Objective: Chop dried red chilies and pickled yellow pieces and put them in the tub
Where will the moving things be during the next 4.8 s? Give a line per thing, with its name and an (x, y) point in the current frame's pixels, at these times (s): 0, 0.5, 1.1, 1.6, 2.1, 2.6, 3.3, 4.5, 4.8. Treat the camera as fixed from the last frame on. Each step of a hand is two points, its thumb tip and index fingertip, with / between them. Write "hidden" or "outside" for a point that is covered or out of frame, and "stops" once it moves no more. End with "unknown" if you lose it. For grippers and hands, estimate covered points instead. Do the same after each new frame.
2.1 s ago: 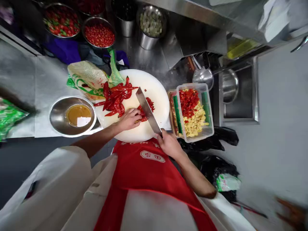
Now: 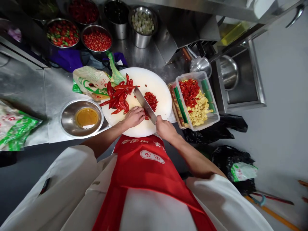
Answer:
steel cleaver: (146, 108) (149, 114) (150, 115) (153, 104) (170, 118) (154, 116) (214, 101) (221, 100) (210, 97)
small pile of chopped red chilies: (151, 102) (151, 102) (151, 102) (151, 102) (148, 106) (151, 103) (206, 89) (195, 92) (195, 92)
bunch of long red chilies: (119, 96) (119, 96) (119, 96) (119, 96) (119, 96) (119, 96) (119, 96) (119, 96) (126, 91)
left hand: (145, 116)/(145, 117) (143, 114)/(143, 114) (142, 114)/(143, 115) (145, 118)/(145, 117) (155, 97)/(152, 87) (158, 106)/(153, 97) (212, 82)/(209, 78) (158, 84)/(152, 78) (132, 93)/(122, 86)
right hand: (156, 123)/(156, 121) (159, 130)/(158, 126) (163, 134)/(163, 131) (160, 120)/(161, 118) (169, 128)/(172, 129) (152, 127)/(155, 128) (211, 111)/(212, 111) (214, 111)/(215, 114) (204, 111)/(205, 113)

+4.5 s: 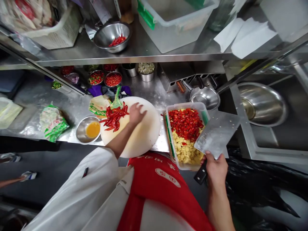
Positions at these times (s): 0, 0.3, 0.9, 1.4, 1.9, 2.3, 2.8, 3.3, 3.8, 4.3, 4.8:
steel cleaver: (216, 138) (197, 132) (152, 127) (156, 129) (156, 129) (156, 129) (155, 128) (152, 128) (153, 127) (154, 126) (144, 116)
bunch of long red chilies: (115, 117) (121, 115) (122, 123) (122, 122) (124, 123) (127, 123) (130, 123) (129, 124) stops
left hand: (146, 112)/(143, 106) (124, 117)/(119, 110) (134, 118)/(132, 108) (136, 122)/(139, 116) (112, 125)/(109, 119) (119, 115)/(119, 115) (139, 125)/(138, 116) (137, 125)/(136, 118) (134, 122)/(133, 121) (139, 126)/(140, 119) (139, 125)/(140, 124)
right hand: (206, 150)/(210, 154) (188, 146)/(192, 149) (155, 141)/(156, 142) (158, 142)/(159, 143) (158, 143)/(159, 143) (158, 142)/(159, 142) (158, 142)/(159, 142) (156, 147)/(155, 136) (156, 146)/(155, 137) (158, 142)/(159, 141) (151, 130)/(153, 130)

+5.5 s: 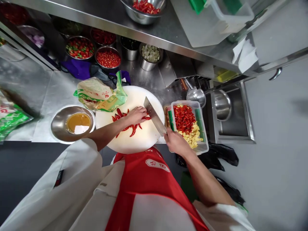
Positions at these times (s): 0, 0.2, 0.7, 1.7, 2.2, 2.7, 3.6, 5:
steel cleaver: (156, 118) (155, 119) (153, 118) (143, 102) (143, 109) (154, 126) (147, 122) (142, 119)
left hand: (146, 120)/(145, 118) (146, 119)/(146, 117) (145, 120)/(145, 118) (143, 121)/(143, 120) (143, 121)/(143, 121) (141, 122)/(142, 121) (140, 124)/(139, 121) (135, 124)/(136, 123)
right hand: (167, 135)/(167, 135) (161, 134)/(162, 134) (164, 134)/(165, 135) (150, 119)/(150, 118) (153, 126)/(153, 126) (159, 141)/(160, 141) (156, 140)/(156, 139) (151, 136)/(152, 134)

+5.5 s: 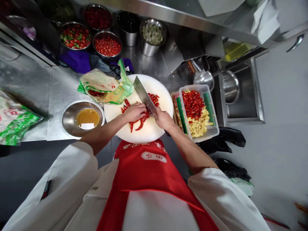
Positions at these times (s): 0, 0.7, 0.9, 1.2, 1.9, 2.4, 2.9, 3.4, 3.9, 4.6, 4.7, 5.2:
steel cleaver: (145, 98) (145, 97) (151, 99) (154, 115) (160, 110) (153, 116) (144, 105) (145, 104) (150, 108) (149, 116) (151, 117) (147, 116)
left hand: (145, 113)/(146, 113) (143, 110)/(143, 112) (141, 110)/(141, 110) (143, 109)/(143, 108) (144, 106)/(144, 104) (140, 106)/(141, 108) (141, 108)/(141, 110) (135, 121)/(137, 111) (145, 123)/(134, 110) (139, 122)/(138, 115) stops
right hand: (155, 114)/(156, 111) (153, 116)/(153, 114) (159, 119)/(159, 116) (165, 132)/(165, 130) (168, 130)/(169, 129) (162, 135)/(162, 133) (153, 124)/(153, 122) (154, 122)/(154, 119) (158, 125)/(158, 122) (163, 130)/(161, 128) (163, 131)/(162, 129) (159, 132)/(159, 130)

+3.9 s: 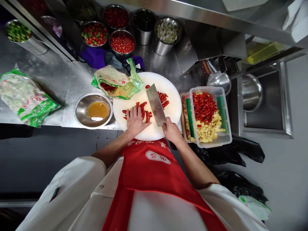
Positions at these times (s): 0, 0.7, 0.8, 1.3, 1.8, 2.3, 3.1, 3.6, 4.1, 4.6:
steel cleaver: (157, 107) (154, 114) (156, 115) (152, 114) (149, 108) (150, 119) (160, 107) (161, 118) (156, 110) (148, 108)
bunch of long red chilies: (138, 114) (139, 116) (140, 115) (139, 115) (139, 116) (138, 117) (145, 114) (145, 116) (144, 116) (143, 118)
left hand: (150, 122)/(140, 107) (144, 120)/(144, 113) (145, 119)/(144, 114) (144, 120)/(145, 115) (144, 121)/(143, 114) (143, 120)/(143, 118) (152, 117)/(150, 114) (150, 116)/(149, 114) (148, 122)/(146, 117) (147, 118)/(148, 117)
right hand: (163, 124)/(164, 122) (168, 129)/(166, 127) (167, 131)/(167, 129) (164, 131)/(164, 129) (157, 126)/(158, 123) (161, 142)/(160, 138) (169, 125)/(169, 123) (170, 132)/(170, 131) (166, 128)/(166, 125) (159, 126)/(159, 123)

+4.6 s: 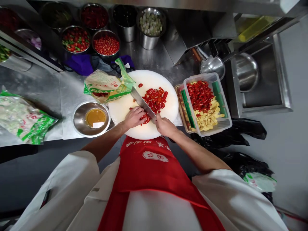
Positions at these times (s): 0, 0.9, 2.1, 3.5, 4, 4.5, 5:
steel cleaver: (144, 107) (146, 112) (153, 121) (135, 114) (139, 120) (146, 127) (138, 121)
bunch of long red chilies: (142, 117) (142, 119) (144, 121) (141, 124) (140, 125) (138, 126) (137, 125)
left hand: (146, 117)/(146, 115) (147, 121)/(146, 118) (146, 124)/(145, 122) (142, 125)/(143, 125) (140, 126)/(141, 126) (137, 127)/(138, 128) (135, 130)/(137, 130)
right hand: (158, 122)/(158, 120) (163, 127)/(161, 124) (166, 135)/(165, 131) (151, 128)/(150, 125) (157, 135)/(155, 131) (162, 141)/(160, 137) (157, 137)/(155, 132)

